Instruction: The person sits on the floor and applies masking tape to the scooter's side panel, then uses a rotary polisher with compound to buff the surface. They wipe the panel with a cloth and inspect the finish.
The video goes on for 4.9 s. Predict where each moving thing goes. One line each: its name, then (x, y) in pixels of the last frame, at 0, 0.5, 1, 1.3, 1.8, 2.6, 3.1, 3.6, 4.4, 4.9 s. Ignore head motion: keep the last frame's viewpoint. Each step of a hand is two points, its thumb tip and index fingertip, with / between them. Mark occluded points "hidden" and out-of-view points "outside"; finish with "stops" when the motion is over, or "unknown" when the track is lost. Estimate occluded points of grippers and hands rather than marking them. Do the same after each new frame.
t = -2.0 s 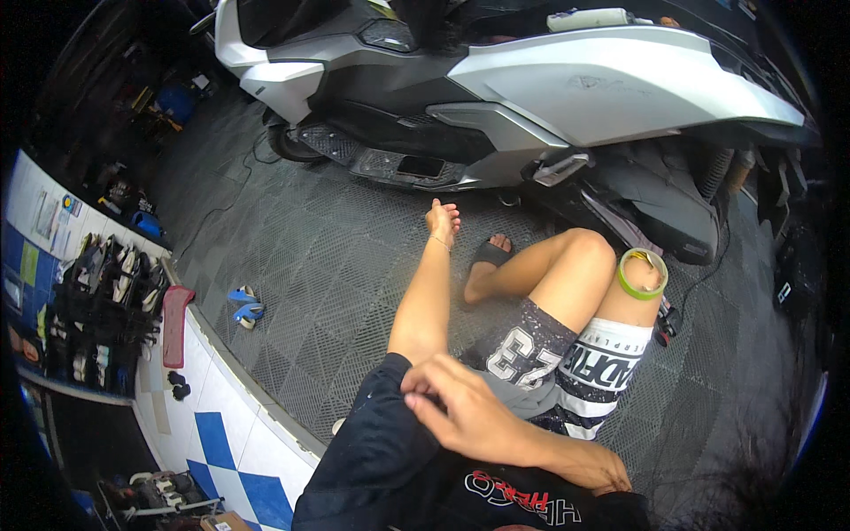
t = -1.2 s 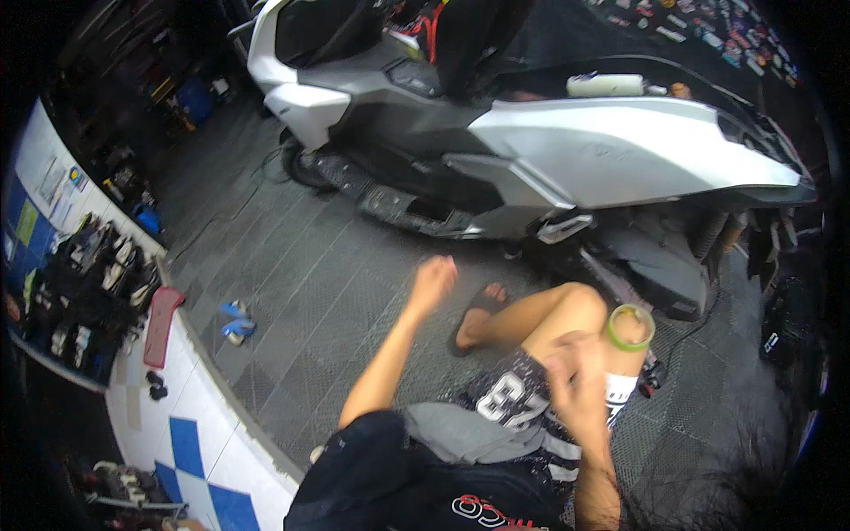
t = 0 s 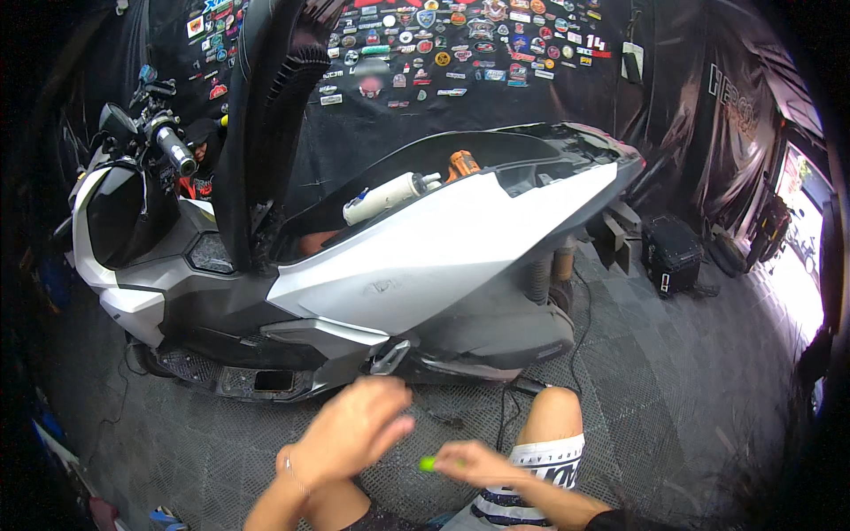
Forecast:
roll of green masking tape: (429, 463) (434, 487) (446, 432) (444, 445) (461, 455) (430, 470) (436, 462) (443, 475) (450, 481) (447, 483)
grey cloth: hidden hidden (423, 475) (398, 440) (529, 183) (331, 256) (404, 244) (296, 301) (398, 250) (336, 296)
left hand: (411, 428)/(405, 400) (502, 264)/(492, 210) (437, 511)/(430, 502) (370, 438)/(372, 439) (545, 249)/(537, 199) (361, 284)/(337, 253) (443, 277)/(430, 232) (288, 292)/(276, 277) (427, 288)/(412, 247) (348, 294)/(321, 272)
right hand: (435, 468)/(435, 468) (425, 495)/(420, 490) (440, 449)/(440, 436) (439, 464)/(438, 451) (448, 470)/(442, 458) (428, 485)/(421, 476) (443, 477)/(432, 464) (444, 490)/(436, 482) (454, 503)/(445, 491) (442, 500)/(437, 494)

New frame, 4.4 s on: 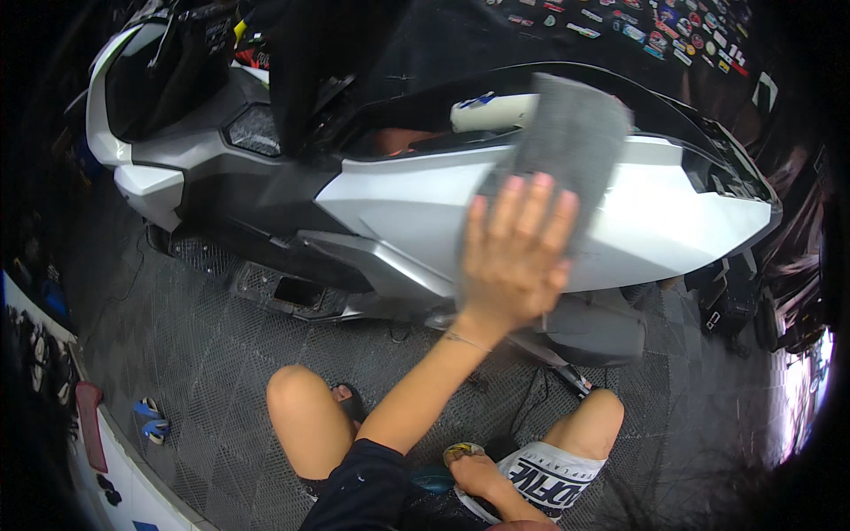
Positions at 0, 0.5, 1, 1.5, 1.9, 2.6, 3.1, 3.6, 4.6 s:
roll of green masking tape: (462, 454) (457, 454) (441, 453) (541, 403) (495, 431) (495, 437) (497, 457) (480, 458) (485, 456)
grey cloth: (547, 192) (422, 223) (569, 295) (393, 507) (416, 505) stops
left hand: (559, 255)/(562, 195) (447, 224)/(414, 182) (544, 319)/(556, 313) (407, 517)/(416, 503) (464, 433)/(474, 400) (480, 445)/(491, 420) (485, 465)/(502, 444) (475, 465)/(485, 438) (487, 470)/(494, 446)
right hand: (457, 477)/(452, 461) (446, 471)/(442, 461) (424, 473)/(424, 468) (575, 412)/(548, 403) (535, 435)/(515, 433) (519, 440)/(508, 431) (514, 462)/(502, 465) (485, 467)/(477, 465) (506, 442)/(505, 454)

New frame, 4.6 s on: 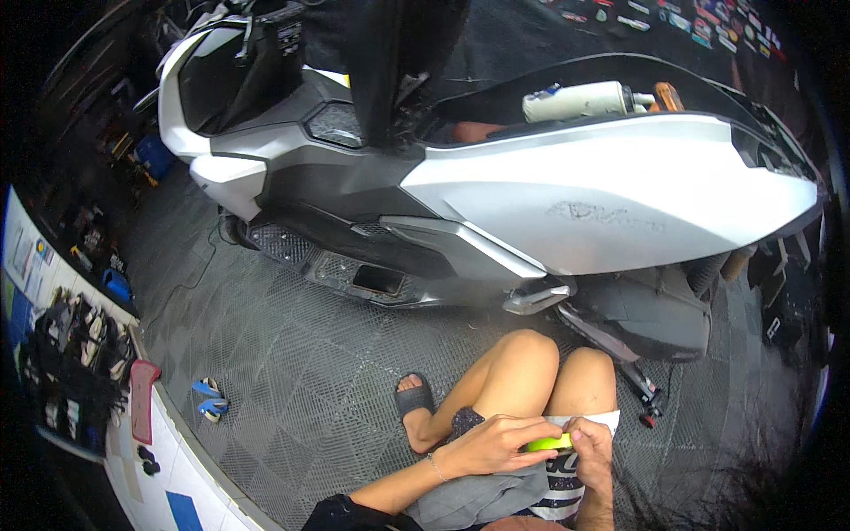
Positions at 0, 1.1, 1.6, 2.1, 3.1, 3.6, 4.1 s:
roll of green masking tape: (547, 443) (562, 451) (543, 416) (510, 398) (581, 446) (591, 356) (577, 344)
strip of green masking tape: hidden hidden hidden hidden (514, 401) (467, 368) (507, 394)
left hand: (548, 457)/(558, 432) (559, 451)/(562, 438) (520, 418)/(522, 407) (474, 383)/(474, 381) (466, 348)/(465, 344) (391, 349)/(384, 350) (483, 403)/(460, 365)
right hand: (570, 430)/(567, 444) (583, 427)/(577, 447) (557, 405)/(555, 400) (498, 437)/(497, 427) (566, 462)/(570, 462) (571, 404)/(570, 380) (559, 400)/(543, 371)

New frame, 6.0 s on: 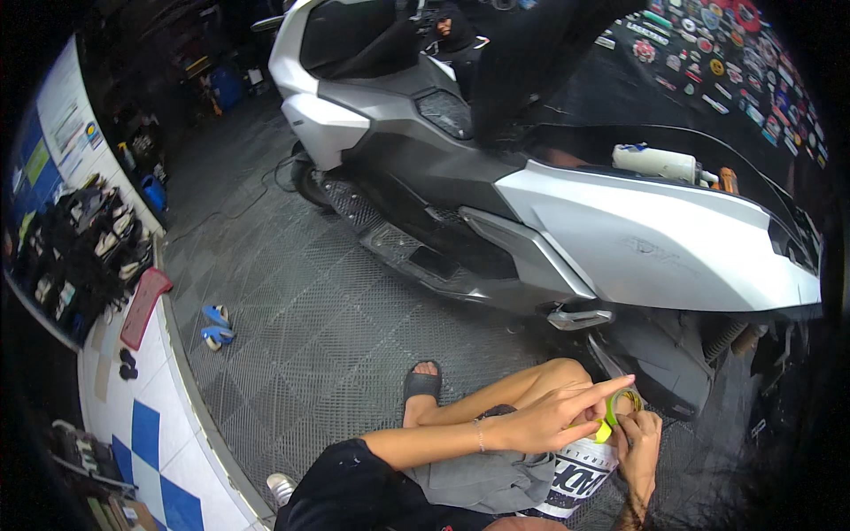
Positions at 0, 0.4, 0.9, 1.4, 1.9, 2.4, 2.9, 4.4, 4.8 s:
strip of green masking tape: (602, 431) (604, 424) (620, 439) (685, 450) (687, 465) (697, 458) (732, 409) (746, 418) (737, 432)
left hand: (597, 425)/(629, 371) (598, 424)/(627, 370) (617, 438)/(655, 390) (672, 449)/(695, 428) (679, 465)/(685, 457) (663, 460)/(666, 450) (688, 409)/(688, 405) (703, 356)/(713, 346) (707, 368)/(714, 360)
right hand: (618, 431)/(621, 418) (629, 420)/(633, 403) (610, 450)/(631, 432) (690, 453)/(691, 443) (697, 465)/(699, 456) (746, 462)/(754, 451) (769, 410)/(771, 402) unknown

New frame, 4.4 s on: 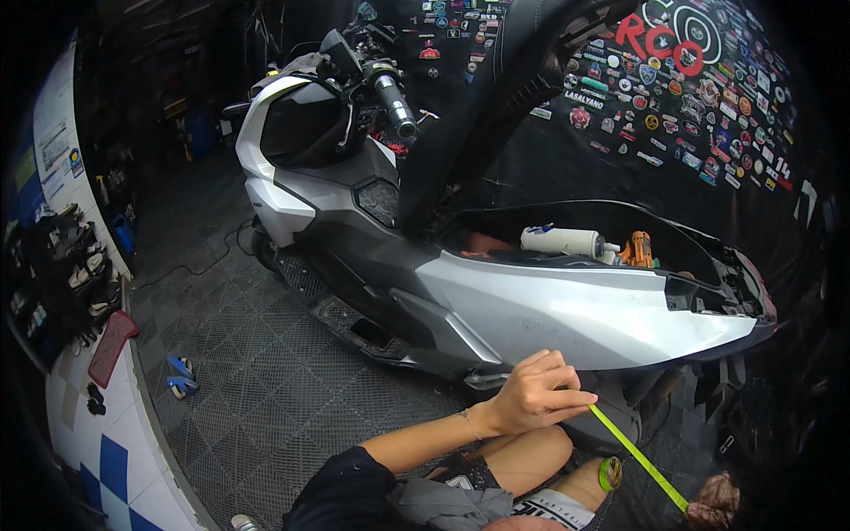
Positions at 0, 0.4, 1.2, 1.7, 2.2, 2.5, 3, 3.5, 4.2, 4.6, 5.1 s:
strip of green masking tape: (639, 457) (632, 468) (606, 500) (619, 468) (625, 442) (638, 437) (642, 432) (641, 441) (612, 460) (613, 456) (615, 450)
left hand: (585, 408)/(592, 400) (598, 416)/(602, 410) (601, 493)/(621, 478) (611, 457)/(632, 429) (621, 442)/(627, 433) (607, 439)/(611, 431) (605, 441)/(595, 439) (597, 449)/(594, 445) (564, 459)/(560, 457) stops
right hand: (678, 515)/(692, 504) (679, 530)/(696, 516) (620, 486)/(632, 462) (635, 461)/(641, 454) (643, 455)/(648, 445) (666, 442)/(673, 436) (679, 429)/(684, 425) (684, 440)/(689, 436) (654, 461)/(659, 457) (656, 452)/(661, 448) (659, 441)/(665, 438)

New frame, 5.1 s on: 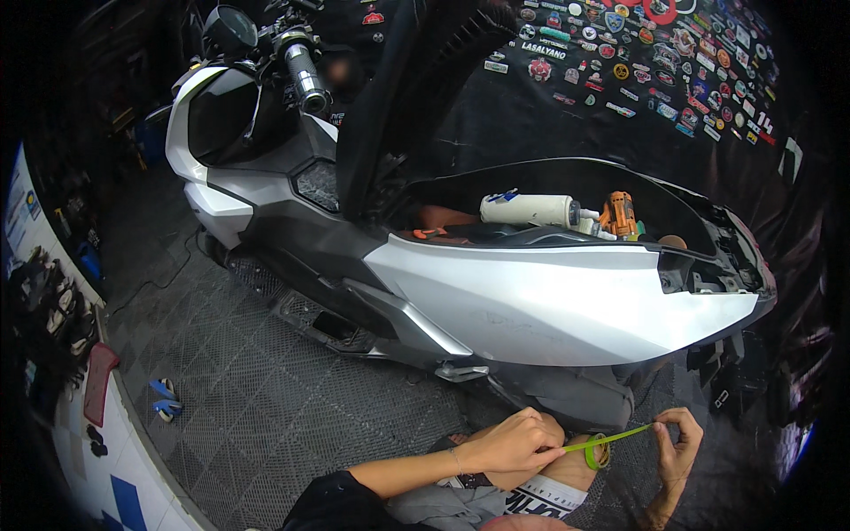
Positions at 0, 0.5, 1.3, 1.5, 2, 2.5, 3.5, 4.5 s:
strip of green masking tape: (608, 439) (616, 438) (731, 330) (722, 324) stops
left hand: (560, 454)/(548, 454) (570, 455)/(555, 453) (693, 365)/(685, 360) (688, 356)/(681, 353) (690, 362)/(677, 363) stops
right hand: (655, 427)/(661, 424) (664, 425)/(670, 425) (751, 312)/(754, 308) (745, 302)/(747, 298) (742, 298)/(745, 295) (743, 297)/(746, 292) (746, 292)/(747, 286) (738, 299)/(754, 275)

